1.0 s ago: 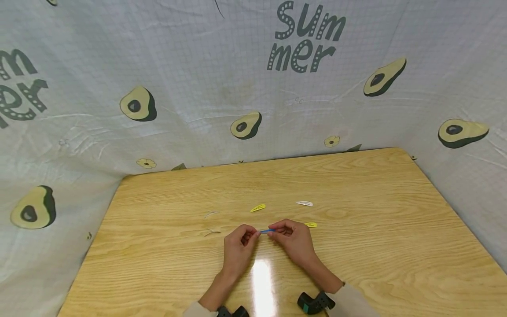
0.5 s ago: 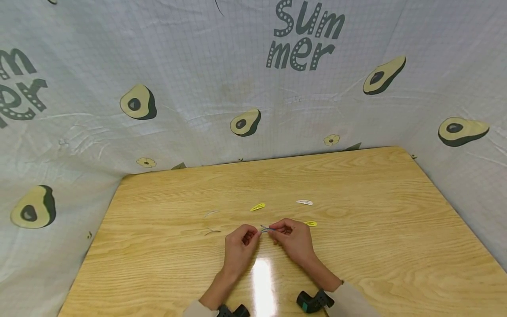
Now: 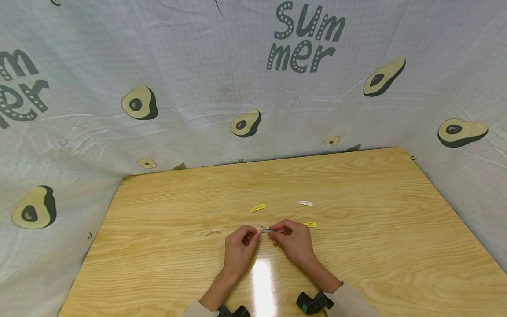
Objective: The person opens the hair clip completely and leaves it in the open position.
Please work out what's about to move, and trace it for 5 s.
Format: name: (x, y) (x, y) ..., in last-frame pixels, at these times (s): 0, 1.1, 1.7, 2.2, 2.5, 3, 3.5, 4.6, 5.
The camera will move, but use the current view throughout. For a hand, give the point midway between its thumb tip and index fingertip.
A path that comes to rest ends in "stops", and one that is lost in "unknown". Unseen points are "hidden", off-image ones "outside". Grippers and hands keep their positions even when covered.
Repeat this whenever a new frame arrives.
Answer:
left hand: (257, 234) (253, 235) (252, 237) (254, 237) (254, 233) (247, 213) (247, 205) (249, 210) (248, 209)
right hand: (265, 231) (264, 231) (264, 232) (264, 232) (264, 228) (265, 210) (259, 204) (257, 207) (257, 208)

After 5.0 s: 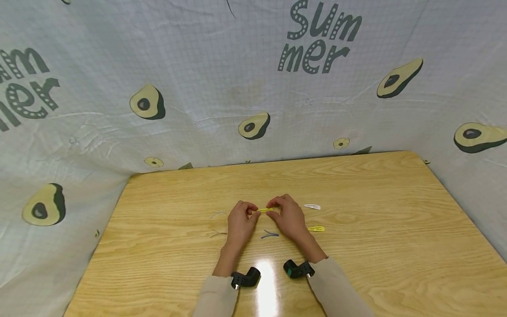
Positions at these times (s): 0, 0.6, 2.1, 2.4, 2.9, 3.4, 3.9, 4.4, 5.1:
yellow hair clip: (265, 210) (264, 210) (267, 213) (267, 219) (267, 228) (270, 239) stops
left hand: (255, 211) (254, 211) (257, 210) (257, 217) (256, 226) (258, 238) (261, 240) stops
right hand: (264, 210) (264, 209) (269, 213) (269, 219) (268, 227) (269, 239) (272, 241) stops

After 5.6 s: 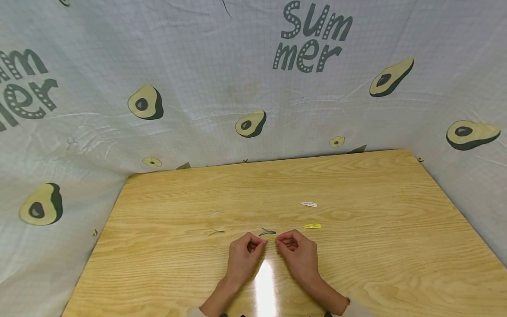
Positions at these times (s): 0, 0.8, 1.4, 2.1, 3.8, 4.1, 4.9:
yellow hair clip: (271, 240) (270, 238) (268, 223) (264, 206) (266, 213) stops
left hand: (261, 242) (261, 240) (258, 225) (254, 209) (256, 217) stops
right hand: (272, 240) (272, 239) (270, 224) (267, 206) (269, 213) stops

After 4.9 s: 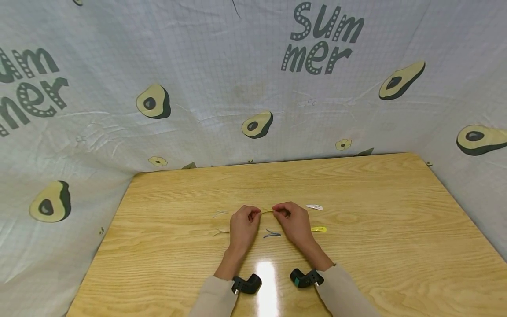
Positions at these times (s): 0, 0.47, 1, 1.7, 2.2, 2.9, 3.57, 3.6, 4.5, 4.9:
left hand: (257, 213) (257, 212) (260, 210) (298, 236) (308, 237) (306, 233) (308, 230) (308, 230) (310, 229) (300, 225)
right hand: (270, 210) (270, 210) (275, 205) (304, 216) (321, 224) (317, 229) (318, 230) (318, 230) (319, 233) (308, 228)

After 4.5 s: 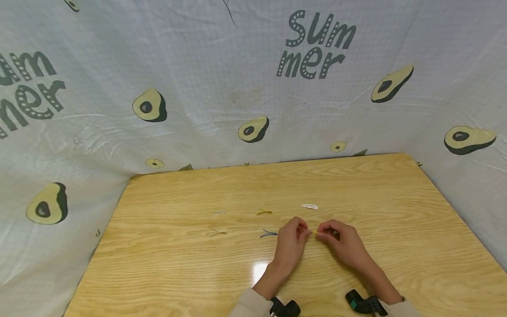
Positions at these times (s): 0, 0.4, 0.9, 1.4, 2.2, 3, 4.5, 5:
yellow hair clip: (314, 232) (305, 227) (291, 225) (278, 230) (270, 247) stops
left hand: (306, 229) (296, 225) (280, 225) (269, 231) (262, 249) stops
right hand: (315, 233) (304, 227) (289, 226) (277, 231) (270, 248) stops

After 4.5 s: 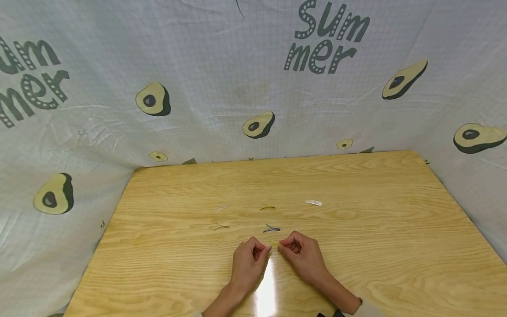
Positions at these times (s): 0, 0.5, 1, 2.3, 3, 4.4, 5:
yellow hair clip: (275, 244) (275, 244) (274, 242) (300, 231) (314, 228) (310, 225) (310, 226)
left hand: (265, 251) (265, 250) (265, 245) (291, 232) (304, 233) (300, 230) (300, 230)
right hand: (275, 247) (276, 245) (276, 244) (303, 229) (315, 227) stops

